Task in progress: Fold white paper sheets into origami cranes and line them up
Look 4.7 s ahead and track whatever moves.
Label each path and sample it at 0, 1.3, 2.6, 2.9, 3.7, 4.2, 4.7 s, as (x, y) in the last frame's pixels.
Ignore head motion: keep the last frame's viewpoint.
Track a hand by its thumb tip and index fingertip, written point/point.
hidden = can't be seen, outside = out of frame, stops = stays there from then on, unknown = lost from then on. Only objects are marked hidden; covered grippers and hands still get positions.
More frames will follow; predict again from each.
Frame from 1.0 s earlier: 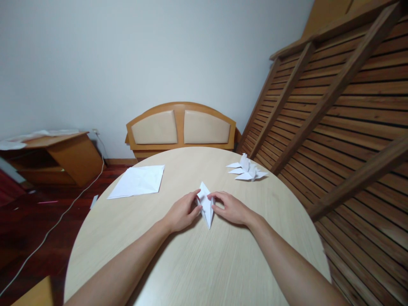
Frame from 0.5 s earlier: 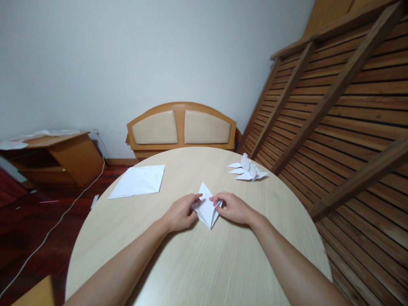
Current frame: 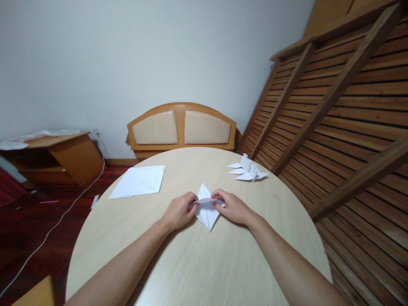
white paper origami crane: (207, 208) (209, 217) (215, 223) (216, 224) (209, 209) (211, 212) (206, 212)
left hand: (196, 205)/(198, 205) (197, 208)/(199, 205) (205, 209)/(202, 205) (206, 211)/(203, 208) (201, 205)/(199, 203) (200, 204)/(198, 203) (195, 203)/(194, 201)
right hand: (216, 205)/(211, 200) (207, 197)/(206, 192) (207, 195)/(208, 190) (207, 195)/(208, 188) (205, 211)/(208, 182) (213, 200)/(208, 196) (202, 222)/(202, 206)

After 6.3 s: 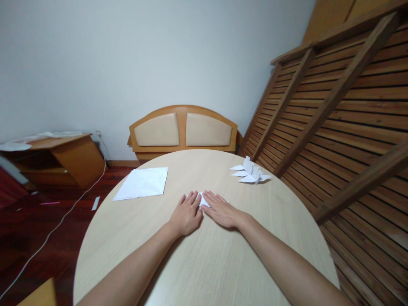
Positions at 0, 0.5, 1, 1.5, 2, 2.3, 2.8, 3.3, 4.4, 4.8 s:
white paper origami crane: (203, 201) (204, 201) (207, 200) (206, 199) (204, 199) (205, 199) (203, 201) (202, 199) (215, 207) (212, 206)
left hand: (201, 209)/(202, 196) (197, 208)/(201, 193) (204, 213)/(208, 200) (206, 215)/(210, 199) (201, 205)/(201, 204) (200, 201)/(201, 203) (198, 201)/(199, 202) (194, 203)/(198, 194) (209, 226)/(217, 209) (208, 223)/(214, 208)
right hand: (200, 209)/(200, 195) (202, 213)/(202, 193) (204, 212)/(207, 192) (210, 205)/(205, 194) (208, 206)/(207, 204) (210, 199)/(210, 202) (202, 210)/(199, 196) (201, 218)/(203, 197) (218, 201)/(214, 197) (213, 203)/(210, 202)

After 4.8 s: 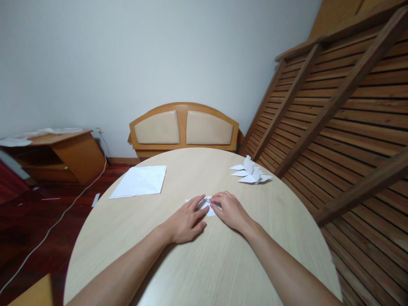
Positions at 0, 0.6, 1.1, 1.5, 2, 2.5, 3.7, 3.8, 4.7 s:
white paper origami crane: (209, 207) (202, 201) stops
left hand: (204, 224)/(211, 209) (195, 205)/(193, 194) (206, 212)/(207, 198) (204, 212)/(207, 198) (200, 207)/(203, 192) (202, 210)/(204, 198) (201, 211)/(203, 199) (202, 212)/(204, 200) (196, 203)/(198, 206)
right hand: (211, 204)/(208, 202) (201, 217)/(205, 198) (203, 218)/(209, 197) (204, 214)/(204, 196) (205, 215)/(205, 197) (215, 206)/(211, 196) (215, 203)/(206, 200) (216, 202)/(207, 200) (213, 199)/(211, 187)

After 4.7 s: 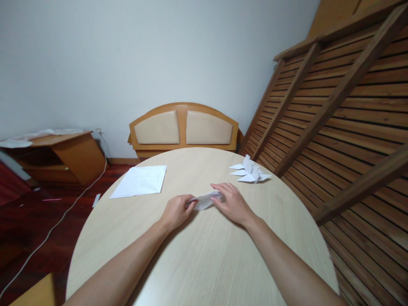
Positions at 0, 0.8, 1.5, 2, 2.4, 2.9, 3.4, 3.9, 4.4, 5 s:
white paper origami crane: (204, 201) (208, 206) (205, 201) (203, 199) (201, 198) (198, 197) (204, 195) (204, 194) (212, 204) (205, 200)
left hand: (195, 201)/(197, 205) (202, 208)/(202, 193) (204, 212)/(207, 203) (200, 205)/(201, 204) (197, 205)/(201, 204) (192, 206)/(192, 195) (204, 212)/(203, 200) (203, 212)/(204, 200) (209, 223)/(214, 212) (205, 216)/(208, 203)
right hand: (212, 198)/(210, 186) (209, 196)/(214, 206) (204, 211)/(200, 195) (208, 203)/(205, 205) (206, 205)/(199, 198) (198, 221)/(199, 197) (205, 214)/(212, 194) (207, 212)/(212, 194) (214, 200)/(212, 197) (207, 207)/(201, 202)

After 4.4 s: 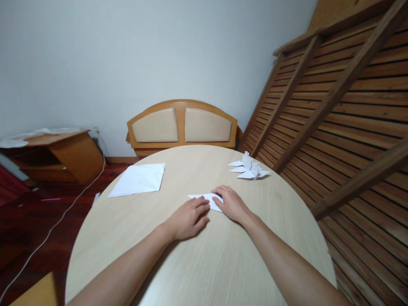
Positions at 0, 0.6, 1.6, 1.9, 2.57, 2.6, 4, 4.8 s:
white paper origami crane: (211, 201) (204, 197) (201, 197) (204, 197) (204, 198) (203, 198) (200, 197) (205, 202)
left hand: (208, 220)/(213, 209) (205, 213)/(207, 200) (200, 209)/(200, 192) (203, 209)/(204, 194) (201, 207)/(203, 194) (200, 207)/(202, 194) (196, 203)/(194, 195) (198, 205)/(201, 205)
right hand: (213, 197)/(211, 194) (207, 204)/(200, 199) (203, 211)/(202, 194) (205, 210)/(203, 193) (204, 207)/(203, 193) (204, 207)/(204, 193) (206, 205)/(202, 194) (205, 206)/(199, 197)

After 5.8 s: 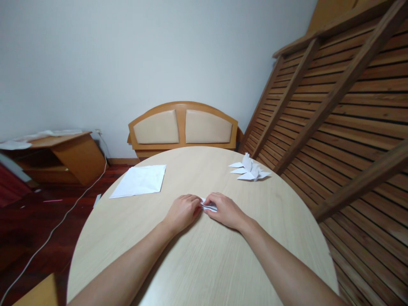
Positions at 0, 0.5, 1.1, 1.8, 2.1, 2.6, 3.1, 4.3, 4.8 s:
white paper origami crane: (205, 205) (204, 205) (204, 204) (204, 190) (205, 190) (201, 195) (200, 200) (203, 198) (204, 197)
left hand: (200, 207)/(202, 208) (199, 205)/(201, 203) (197, 204)/(199, 205) (192, 196)/(193, 195) (196, 198)/(196, 197) (196, 200)/(201, 196) (196, 202)/(200, 199) (203, 198)/(200, 199) (201, 198)/(197, 193)
right hand: (207, 209)/(205, 207) (208, 202)/(201, 200) (209, 202)/(202, 195) (210, 189)/(220, 181) (201, 199)/(202, 196) (206, 200)/(208, 193) (206, 199)/(203, 200) (205, 196)/(207, 198) (206, 195)/(209, 193)

